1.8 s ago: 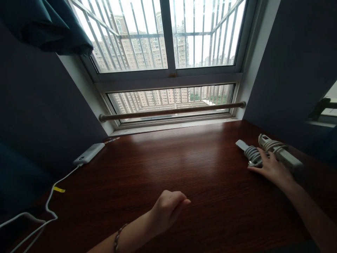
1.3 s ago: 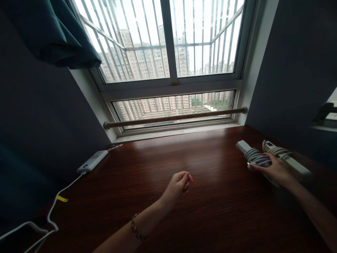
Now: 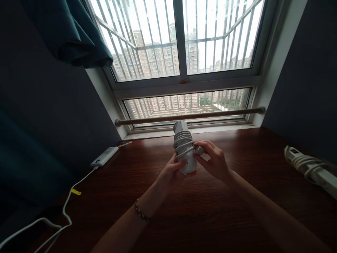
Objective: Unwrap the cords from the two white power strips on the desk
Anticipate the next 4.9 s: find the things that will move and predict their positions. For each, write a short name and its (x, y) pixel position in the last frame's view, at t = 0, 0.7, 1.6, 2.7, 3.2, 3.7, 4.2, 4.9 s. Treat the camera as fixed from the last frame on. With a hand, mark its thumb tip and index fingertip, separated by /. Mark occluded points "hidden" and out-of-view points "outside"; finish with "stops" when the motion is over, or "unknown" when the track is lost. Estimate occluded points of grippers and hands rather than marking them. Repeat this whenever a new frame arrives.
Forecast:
white power strip with gray cord: (184, 148) (188, 149) (201, 164) (197, 154) (182, 169) (178, 173) (175, 173) (175, 174)
left hand: (188, 162)/(187, 151) (182, 169)/(189, 156) (194, 188)/(201, 169) (198, 182)/(188, 149) (172, 150)/(194, 161) unknown
right hand: (197, 154)/(195, 146) (209, 137)/(210, 139) (249, 121)/(241, 117) (201, 153)/(207, 141) (190, 169)/(195, 154) (192, 166)/(196, 151) stops

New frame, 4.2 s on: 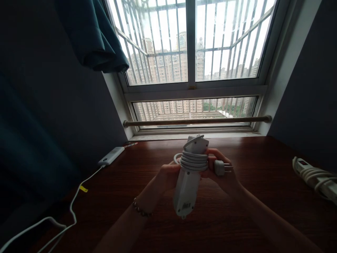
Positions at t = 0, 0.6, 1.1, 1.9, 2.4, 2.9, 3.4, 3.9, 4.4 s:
white power strip with gray cord: (191, 174) (186, 176) (188, 179) (187, 180) (187, 182) (190, 187) (186, 190) (190, 195) (181, 192)
left hand: (181, 165)/(194, 162) (179, 154)/(198, 168) (184, 153)/(202, 167) unknown
right hand: (201, 172)/(205, 155) (200, 172)/(205, 156) (200, 164)/(203, 151) (198, 168)/(203, 154) (201, 163)/(203, 150) (205, 171)/(201, 152) (204, 170)/(203, 152) (204, 169)/(203, 155) (207, 166)/(205, 152)

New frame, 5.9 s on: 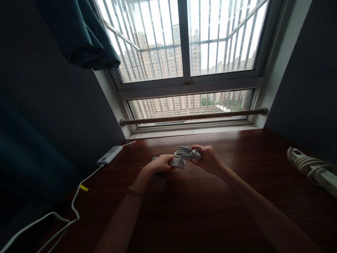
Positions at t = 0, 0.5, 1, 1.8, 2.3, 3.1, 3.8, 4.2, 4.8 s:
white power strip with gray cord: (172, 162) (175, 164) (181, 165) (180, 165) (183, 169) (185, 173) (185, 178) (186, 171) (174, 155)
right hand: (192, 158)/(189, 151) (193, 160)/(190, 152) (194, 154)/(195, 158) (200, 152)/(201, 140) (197, 165)/(191, 151) (195, 165)/(193, 154) (209, 145)/(207, 143) (218, 135)/(220, 133) (266, 126)/(270, 125)

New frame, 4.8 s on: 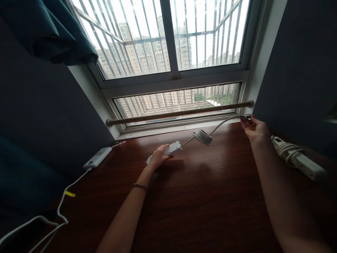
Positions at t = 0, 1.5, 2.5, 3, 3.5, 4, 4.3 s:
white power strip with gray cord: (165, 153) (155, 151) (157, 150) stops
left hand: (173, 157)/(170, 146) (159, 154)/(161, 145) (159, 154)/(152, 146) (160, 151)/(152, 145) (181, 151)/(179, 146) (186, 141)/(185, 140) (185, 146)/(182, 144)
right hand: (249, 118)/(253, 116) (227, 141)/(230, 136) (228, 145)/(224, 138) (226, 143)/(223, 140) (208, 145)/(209, 144) (209, 144)/(209, 145) (210, 142)/(209, 143)

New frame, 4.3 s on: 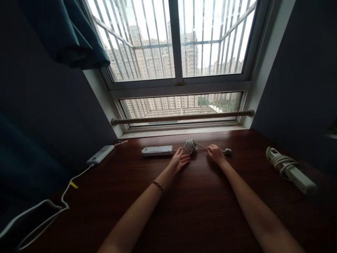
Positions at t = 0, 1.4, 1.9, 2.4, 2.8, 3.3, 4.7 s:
cream Philips power strip: (290, 170) (290, 170) (291, 168) (291, 168) (211, 141) (174, 150) (171, 149)
right hand: (208, 148)/(207, 150) outside (283, 171)/(299, 162) (293, 170)/(301, 164) (221, 145)/(217, 145) (178, 157)/(174, 150) (180, 168)/(177, 157)

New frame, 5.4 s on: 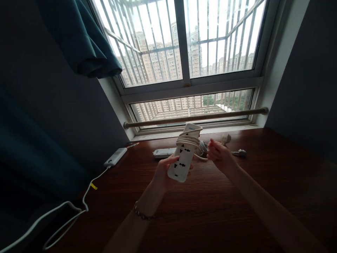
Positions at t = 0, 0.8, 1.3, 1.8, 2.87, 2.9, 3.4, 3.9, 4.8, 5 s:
cream Philips power strip: (185, 153) (199, 158) (191, 164) (190, 164) (188, 170) (188, 170) (187, 176) (189, 177) (187, 178) (185, 180)
left hand: (178, 157)/(188, 153) (196, 170)/(191, 147) (185, 163)/(197, 158) (185, 164)/(195, 159) (182, 156)/(198, 167) (182, 157)/(198, 166) (185, 170)/(193, 161) (182, 161)/(196, 169) (180, 156)/(198, 168) (181, 158)/(198, 170)
right hand: (210, 141)/(209, 146) (200, 156)/(202, 141) (196, 166)/(197, 139) (197, 172)/(196, 143) (198, 171)/(204, 134) (198, 172)/(203, 134) (196, 182)/(197, 140) (199, 180)/(199, 139) (198, 170)/(203, 136) (200, 172)/(198, 140)

